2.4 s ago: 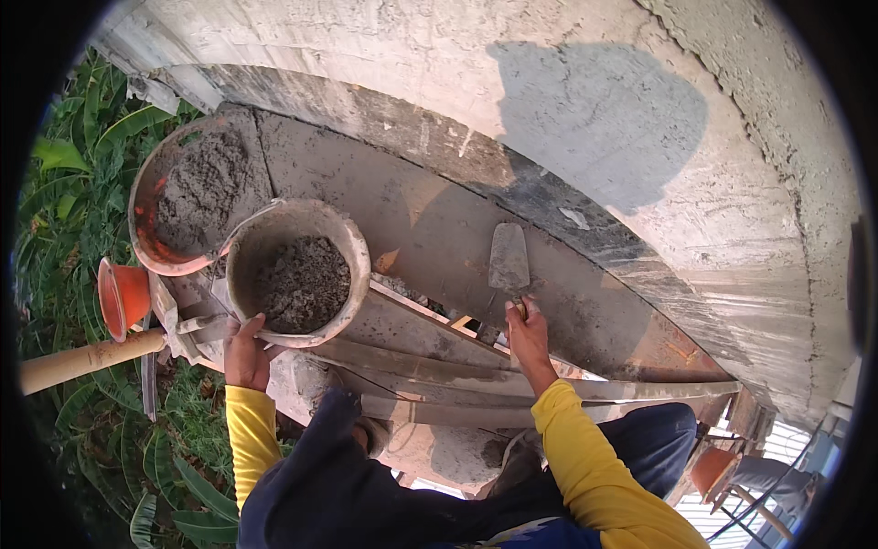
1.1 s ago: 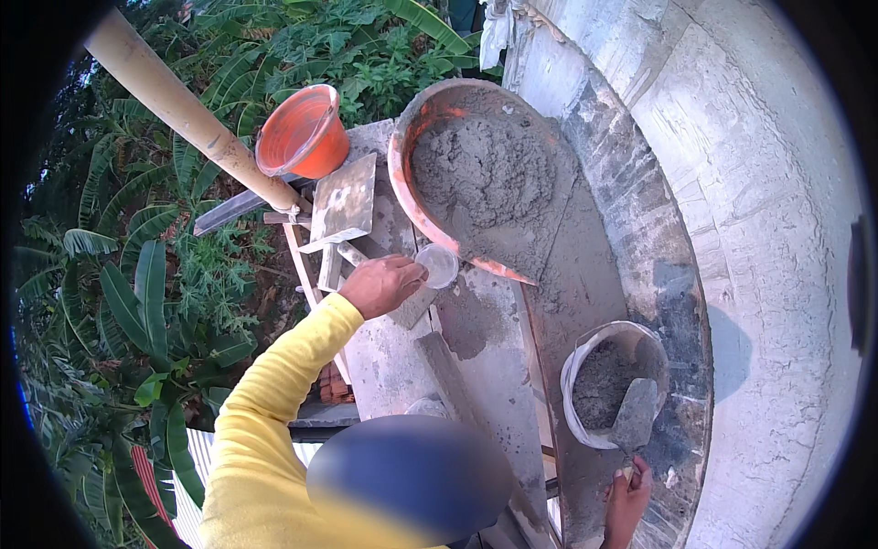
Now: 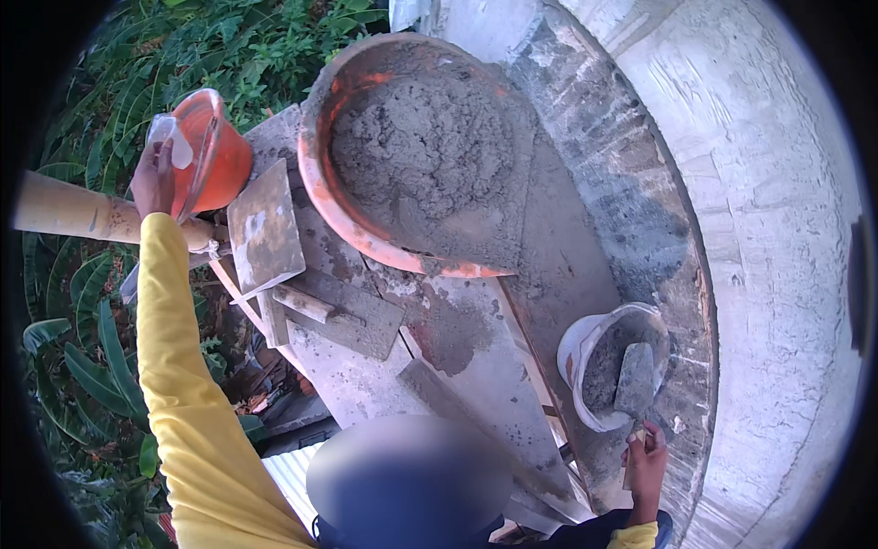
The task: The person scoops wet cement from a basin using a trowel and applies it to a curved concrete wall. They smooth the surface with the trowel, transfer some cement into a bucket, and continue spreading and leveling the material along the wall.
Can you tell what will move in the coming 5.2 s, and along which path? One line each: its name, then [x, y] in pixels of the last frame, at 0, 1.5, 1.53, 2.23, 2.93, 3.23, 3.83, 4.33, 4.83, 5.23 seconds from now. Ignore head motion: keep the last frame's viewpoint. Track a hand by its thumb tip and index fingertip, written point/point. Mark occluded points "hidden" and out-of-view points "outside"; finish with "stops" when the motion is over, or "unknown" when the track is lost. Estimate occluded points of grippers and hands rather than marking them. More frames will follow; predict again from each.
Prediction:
small cement-stained bucket: [613, 366] [613, 366] [613, 366] [613, 366] [613, 366] [613, 366] [616, 389] [606, 375] [614, 384] [616, 393]
wooden-handled masonry trowel: [635, 390] [632, 363] [632, 360] [644, 365] [637, 375] [618, 357] [598, 404] [619, 392] [616, 405] [617, 396]
clear plastic cup: [169, 141] [611, 388] [604, 382] [605, 423] [194, 166] hidden hidden hidden hidden hidden
left hand: [176, 142]/[171, 145] [593, 409]/[591, 390] [585, 405]/[583, 387] [612, 393]/[596, 414] [205, 162]/[167, 148] [590, 293]/[568, 294] [606, 360]/[593, 364] [580, 344]/[568, 357] [599, 360]/[591, 362] [606, 374]/[595, 379]
right hand: [634, 440]/[643, 426] [623, 374]/[620, 375] [627, 381]/[626, 379] [645, 425]/[663, 404] [648, 435]/[661, 416] [616, 398]/[626, 382] [594, 448]/[604, 428] [639, 440]/[618, 440] [624, 465]/[636, 439] [626, 434]/[630, 415]

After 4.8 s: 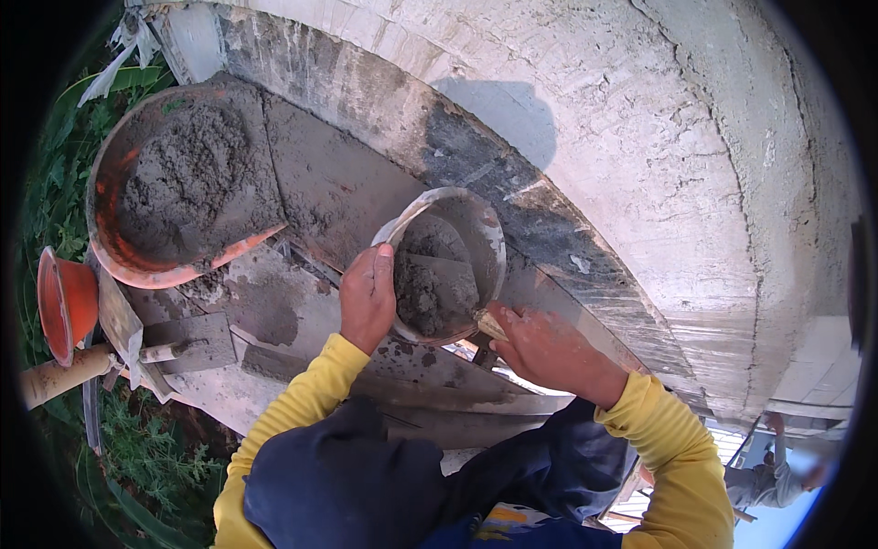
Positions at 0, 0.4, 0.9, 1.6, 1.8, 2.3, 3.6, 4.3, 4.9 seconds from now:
small cement-stained bucket: [442, 266] [446, 273] [437, 265] [446, 267] [461, 278] [435, 263] [451, 270] [455, 278] [439, 265]
wooden-handled masonry trowel: [446, 285] [475, 276] [438, 265] [464, 260] [492, 266] [424, 278] [456, 285] [502, 266] [449, 261]
left hand: [386, 252]/[392, 259] [400, 260]/[401, 272] [370, 250]/[375, 268] [402, 246]/[403, 255] [428, 257]/[427, 265] [370, 242]/[371, 264] [405, 247]/[403, 262] [418, 255]/[416, 260] [380, 234]/[383, 250]
right hand: [503, 343]/[500, 308] [512, 308]/[505, 287] [473, 308]/[453, 312] [517, 313]/[521, 290] [524, 284]/[526, 272] [445, 330]/[440, 324] [471, 346]/[472, 316] [529, 293]/[529, 268] [502, 294]/[479, 299]

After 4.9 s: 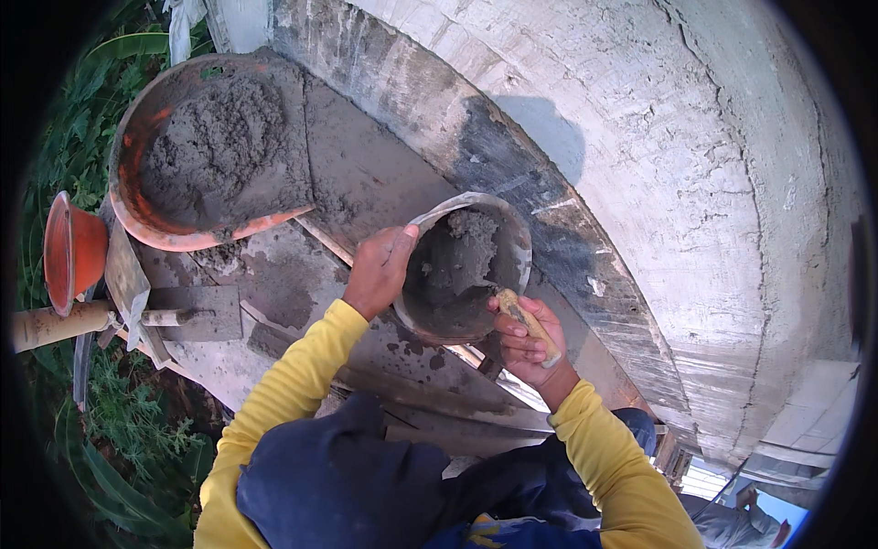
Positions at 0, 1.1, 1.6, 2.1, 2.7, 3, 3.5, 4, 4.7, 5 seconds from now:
small cement-stained bucket: [462, 268] [482, 287] [483, 290] [458, 248] [450, 245] [450, 245] [466, 262] [458, 248] stops
wooden-handled masonry trowel: [473, 265] [526, 294] [519, 294] [476, 251] [480, 249] [486, 236] [482, 293] [489, 256] [503, 260] [569, 227]
left hand: [410, 229]/[408, 246] [457, 262]/[455, 263] [458, 251]/[450, 259] [397, 227]/[404, 206] [435, 282]/[437, 280] [237, 232]/[235, 204] [412, 253]/[415, 250] [397, 232]/[400, 243] [150, 325]/[153, 336] [156, 328]/[154, 327]
right hand: [521, 303]/[498, 306] [542, 338]/[546, 315] [538, 307]/[555, 302] [503, 280]/[516, 302] [495, 284]/[508, 274] [523, 288]/[526, 260] [514, 325]/[508, 315] [549, 290]/[516, 300] [524, 336]/[529, 325] [526, 292]/[550, 274]

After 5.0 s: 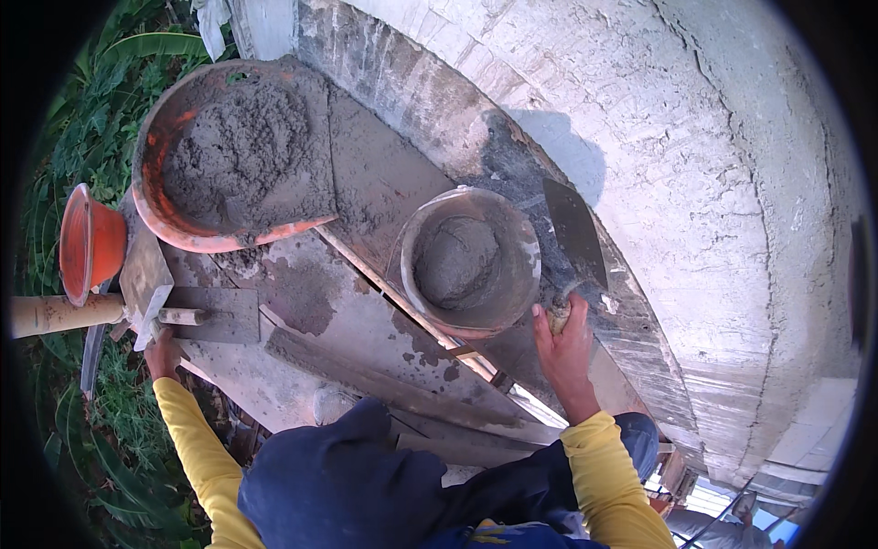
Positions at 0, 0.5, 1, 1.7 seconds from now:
wooden-handled masonry trowel: [576, 246] [563, 218] [544, 216] [517, 218]
square plastering hawk: [144, 277] [126, 323] [227, 319] [283, 283]
left hand: [168, 330]/[165, 329] [174, 358]/[173, 363] [256, 387]/[236, 380] [79, 283]/[95, 293]
right hand: [533, 310]/[557, 293] [529, 287]/[550, 269] [526, 294]/[544, 276] [522, 284]/[541, 268]

